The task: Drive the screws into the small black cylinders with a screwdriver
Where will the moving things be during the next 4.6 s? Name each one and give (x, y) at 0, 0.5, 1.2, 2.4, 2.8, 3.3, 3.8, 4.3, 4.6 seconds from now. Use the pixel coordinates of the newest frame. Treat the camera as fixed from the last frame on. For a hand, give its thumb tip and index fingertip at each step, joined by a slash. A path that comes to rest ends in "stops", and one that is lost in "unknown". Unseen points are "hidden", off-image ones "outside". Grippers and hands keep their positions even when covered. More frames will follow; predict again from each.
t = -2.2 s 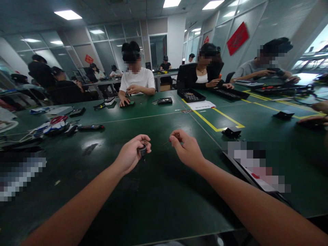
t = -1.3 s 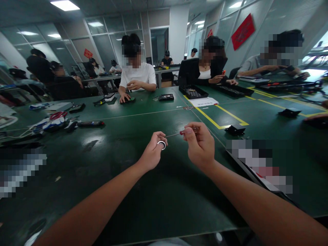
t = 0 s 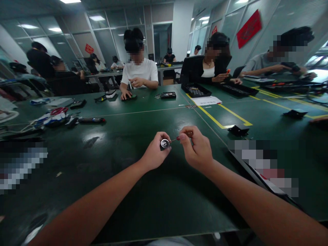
small black cylinder with silver rim: (164, 144) (165, 142) (160, 139) stops
small red-handled screwdriver: (179, 138) (178, 137) (173, 137) (179, 132) (174, 134) (174, 137) (178, 135) (177, 134) (172, 138)
left hand: (170, 148)/(169, 140) (173, 147)/(170, 135) (165, 143)/(165, 134) stops
right hand: (181, 134)/(180, 136) (179, 136)/(177, 137) (176, 134)/(172, 137) (186, 124)/(183, 129) (179, 132)/(177, 132) (177, 134)/(175, 134) (182, 126)/(179, 133) (183, 128)/(179, 130) (176, 136)/(173, 135)

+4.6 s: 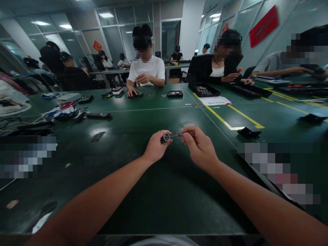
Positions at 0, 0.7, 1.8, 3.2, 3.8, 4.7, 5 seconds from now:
right hand: (185, 134)/(182, 133) (182, 136)/(178, 137) (188, 130)/(184, 131) (183, 134)/(181, 131) (192, 124)/(189, 130) (189, 130)/(187, 132) (191, 130)/(188, 131)

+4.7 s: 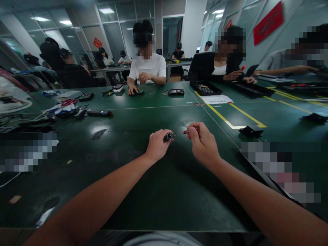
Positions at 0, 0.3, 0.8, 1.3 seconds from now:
left hand: (172, 139)/(173, 134) (172, 140)/(172, 136) (173, 142)/(173, 136) (177, 146)/(173, 139)

